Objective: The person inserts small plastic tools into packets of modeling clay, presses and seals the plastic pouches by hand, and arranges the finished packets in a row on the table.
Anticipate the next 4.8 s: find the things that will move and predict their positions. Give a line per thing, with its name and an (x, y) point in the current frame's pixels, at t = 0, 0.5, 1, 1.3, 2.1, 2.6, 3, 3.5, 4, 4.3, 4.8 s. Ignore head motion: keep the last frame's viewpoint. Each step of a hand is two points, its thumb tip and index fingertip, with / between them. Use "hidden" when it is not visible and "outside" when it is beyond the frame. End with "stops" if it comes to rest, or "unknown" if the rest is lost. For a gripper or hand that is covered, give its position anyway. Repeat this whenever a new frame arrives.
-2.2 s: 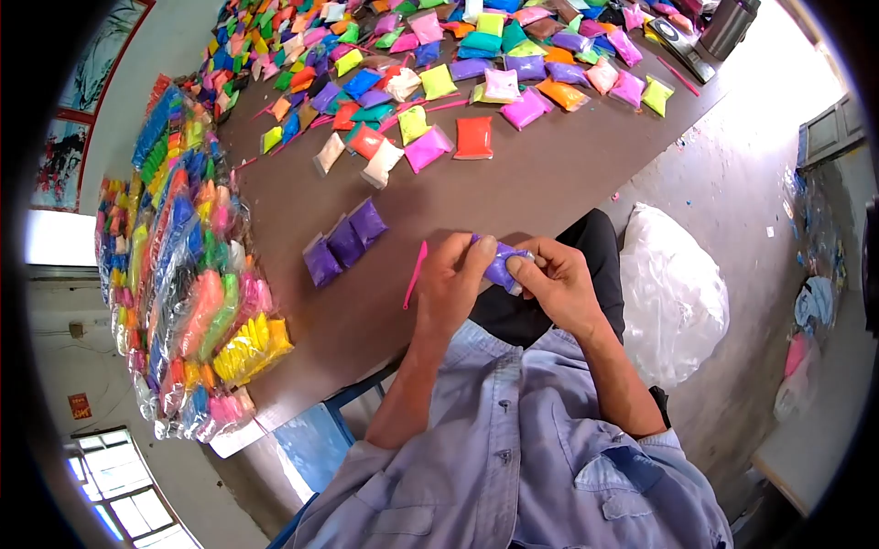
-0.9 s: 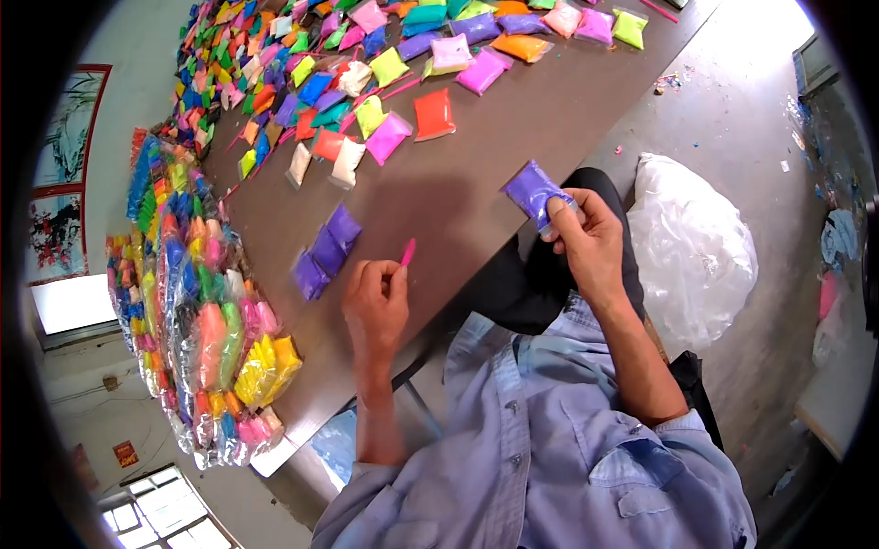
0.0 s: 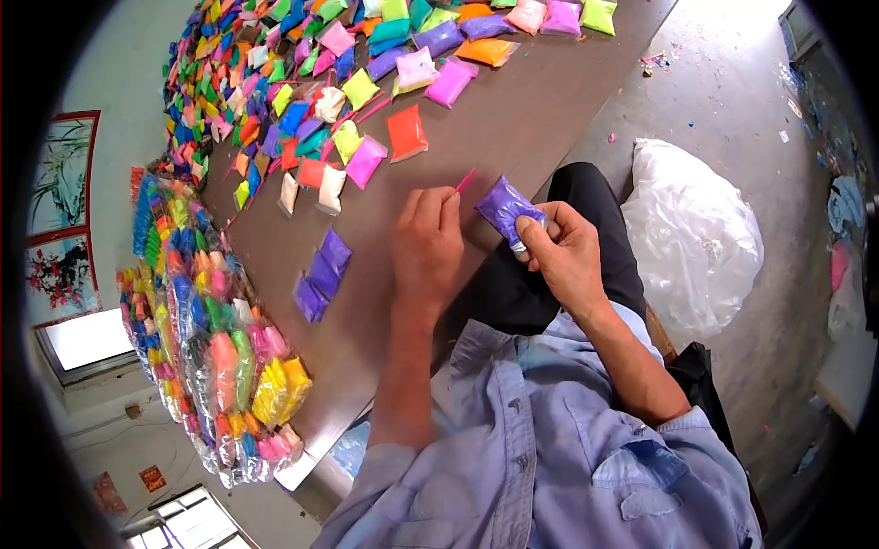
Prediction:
purple clay packet: (508, 213) (508, 212) (508, 211) (507, 212) (508, 213) (509, 211) (512, 212) (513, 208) (492, 208) (487, 204) (485, 205)
pink plastic clay tool: (457, 189) (474, 204) (488, 212) (485, 212) (476, 209) (479, 191) (499, 204) (455, 194) (475, 222) (463, 213) (451, 209)
left hand: (458, 195)/(456, 191) (469, 213)/(469, 206) (484, 229)/(484, 220) (485, 227)/(483, 217) (473, 219)/(470, 217) (481, 205)/(476, 204) (490, 220)/(488, 217) (453, 205)/(453, 199) (472, 232)/(471, 228) (466, 225)/(460, 220) (447, 217)/(444, 215)
right hand: (520, 217)/(521, 221) (518, 214)/(520, 219) (516, 215)/(520, 220) (516, 215)/(520, 220) (517, 215)/(521, 222) (516, 218)/(521, 221) (516, 216)/(522, 220) (522, 220)/(531, 218) (509, 233)/(502, 220) (508, 238)/(494, 223) (506, 240)/(493, 226)

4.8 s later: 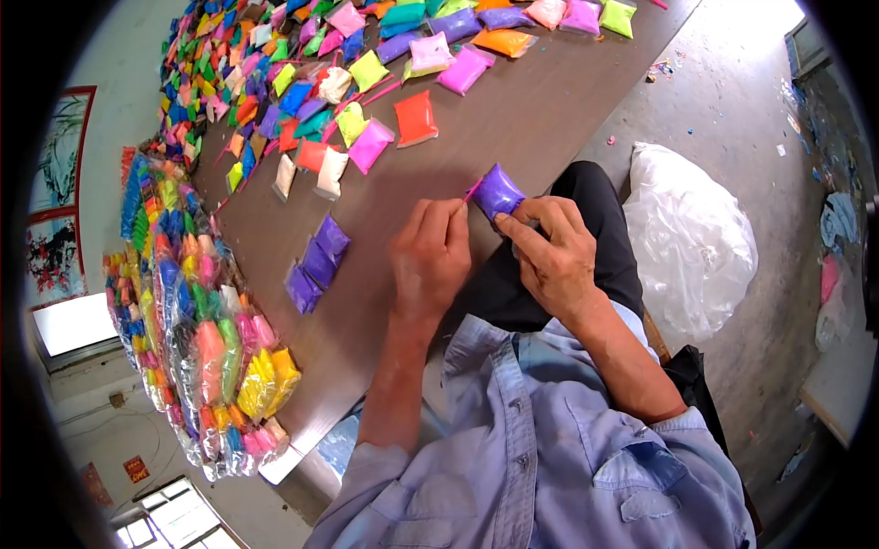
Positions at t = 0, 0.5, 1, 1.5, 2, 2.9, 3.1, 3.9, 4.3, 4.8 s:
purple clay packet: (499, 196) (496, 197) (506, 200) (509, 200) (505, 203) (504, 204) (504, 204) (507, 213) stops
pink plastic clay tool: (467, 198) (450, 191) (482, 206) (513, 209) (490, 191) (487, 199) (482, 186) (492, 174) (496, 192) (503, 181)
left hand: (457, 207)/(455, 204) (446, 198)/(444, 200) (470, 216)/(468, 214) (497, 222)/(489, 230) (488, 204)/(480, 208) (479, 207)/(477, 209) (474, 195)/(473, 190) (472, 190)/(486, 172) (479, 215)/(491, 196) (489, 204)/(503, 187)
right hand: (518, 234)/(506, 218) (518, 234)/(503, 219) (535, 235)/(517, 219) (532, 234)/(519, 224) (533, 227)/(525, 218) (514, 235)/(510, 216) (521, 234)/(514, 213) (531, 230)/(521, 218) (505, 237)/(511, 209) (508, 232)/(511, 211)

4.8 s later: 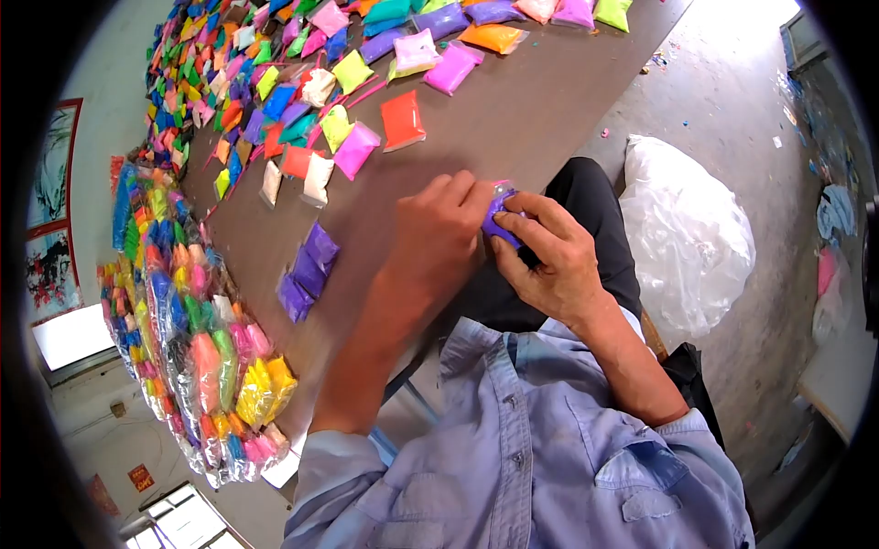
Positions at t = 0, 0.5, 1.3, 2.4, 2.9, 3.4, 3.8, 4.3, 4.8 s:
purple clay packet: (501, 217) (503, 218) (501, 220) (510, 228) (531, 235) (527, 235) stops
pink plastic clay tool: (494, 187) (494, 190) (493, 174) (453, 209) (470, 232) (495, 235) (493, 224) (495, 222) (507, 233)
left hand: (480, 211)/(494, 193) (470, 212)/(488, 191) (478, 194)/(491, 177) (444, 219)/(444, 213) (460, 242)/(461, 234) (484, 248)/(487, 240) (483, 242)/(487, 231) (479, 243)/(480, 238) (493, 248)/(497, 238)
right hand: (500, 240)/(503, 219) (506, 240)/(504, 219) (509, 243)/(505, 222) (507, 243)/(514, 215) (556, 222)/(517, 220) (523, 223)/(515, 233) (523, 223)/(515, 235) (522, 222)/(515, 234) (531, 217)/(517, 235)

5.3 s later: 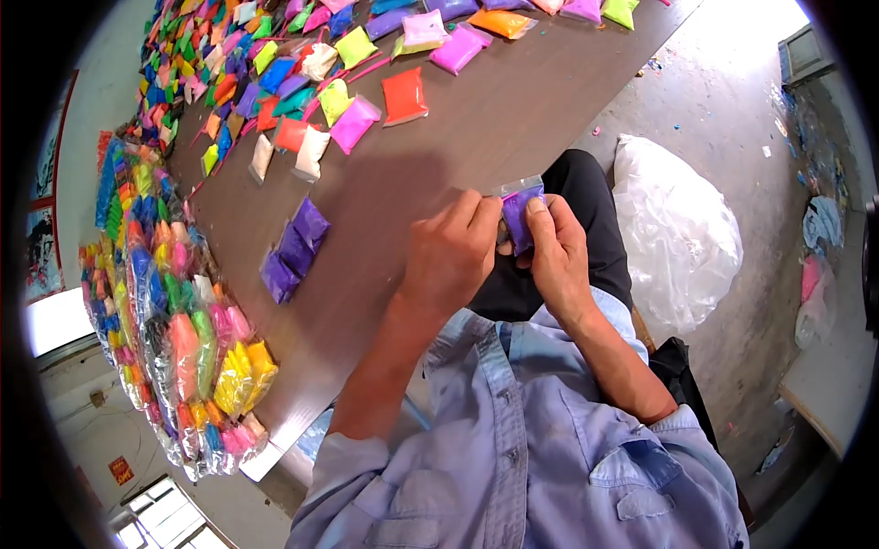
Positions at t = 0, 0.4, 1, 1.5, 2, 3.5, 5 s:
purple clay packet: (521, 214) (521, 213) (520, 210) (521, 212) (522, 210) (525, 216) (411, 246)
pink plastic clay tool: (501, 199) (493, 200) (481, 194) (502, 199) (500, 179) hidden (440, 187)
left hand: (496, 222)/(491, 219) (482, 217)/(489, 209) (474, 214)/(477, 206) (485, 213)/(490, 202) (489, 199)/(492, 189) (486, 223)/(489, 214) (410, 259)/(408, 252)
right hand: (536, 196)/(517, 214) (533, 194)/(514, 213) (532, 192)/(514, 213) (530, 195)/(515, 213) (529, 194)/(517, 212) (545, 201)/(513, 211) (403, 231)/(411, 251)

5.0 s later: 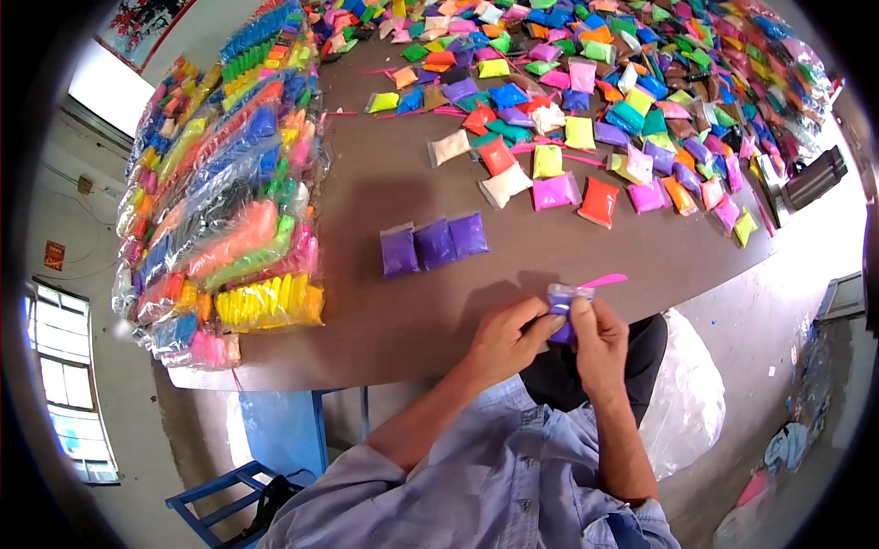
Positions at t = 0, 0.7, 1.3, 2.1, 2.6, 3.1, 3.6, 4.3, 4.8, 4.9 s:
purple clay packet: (566, 313) (525, 300) (553, 276) (539, 279) (533, 283) (531, 277) (540, 263) (548, 267) (540, 272) (535, 277)
left hand: (558, 322)/(553, 315) (519, 296)/(518, 303) (551, 285)/(535, 285) (539, 268)/(529, 274) (534, 263)/(528, 271) (532, 266)/(522, 276) (537, 270)/(536, 271) (536, 278)/(524, 282) (532, 265)/(523, 273) (533, 264)/(526, 271)
right hand: (573, 300)/(565, 317) (538, 282)/(534, 303) (567, 272)/(545, 276) (553, 269)/(536, 263) (545, 274)/(536, 275) (548, 264)/(538, 259) (562, 262)/(546, 254) (561, 266)/(548, 255) (548, 272)/(543, 263) (546, 274)/(540, 266)

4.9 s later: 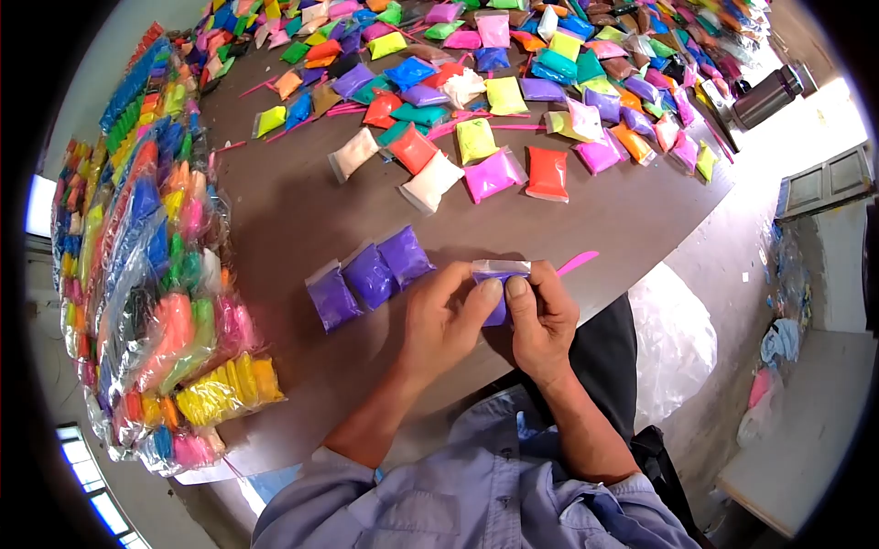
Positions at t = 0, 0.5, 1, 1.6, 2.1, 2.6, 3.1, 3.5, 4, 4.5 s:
purple clay packet: (499, 291) (491, 301) (501, 280) (502, 276) (497, 283) (491, 297) (495, 287) (505, 281) (518, 273) (500, 283)
left hand: (493, 279)/(486, 288) (484, 275)/(481, 284) (501, 289)/(495, 286) (504, 293)/(497, 294) (493, 283)/(484, 287) (490, 280)/(484, 280) (496, 283)/(482, 294) (509, 294)/(498, 287) (504, 297)/(482, 306) (486, 284)/(474, 287)
right hand: (510, 284)/(501, 275) (507, 285)/(498, 276) (515, 274)/(504, 286) (529, 274)/(503, 274) (513, 280)/(500, 276) (506, 281)/(498, 274) (516, 274)/(504, 265) (524, 273)/(510, 262) (536, 267)/(519, 263) (514, 272)/(499, 265)

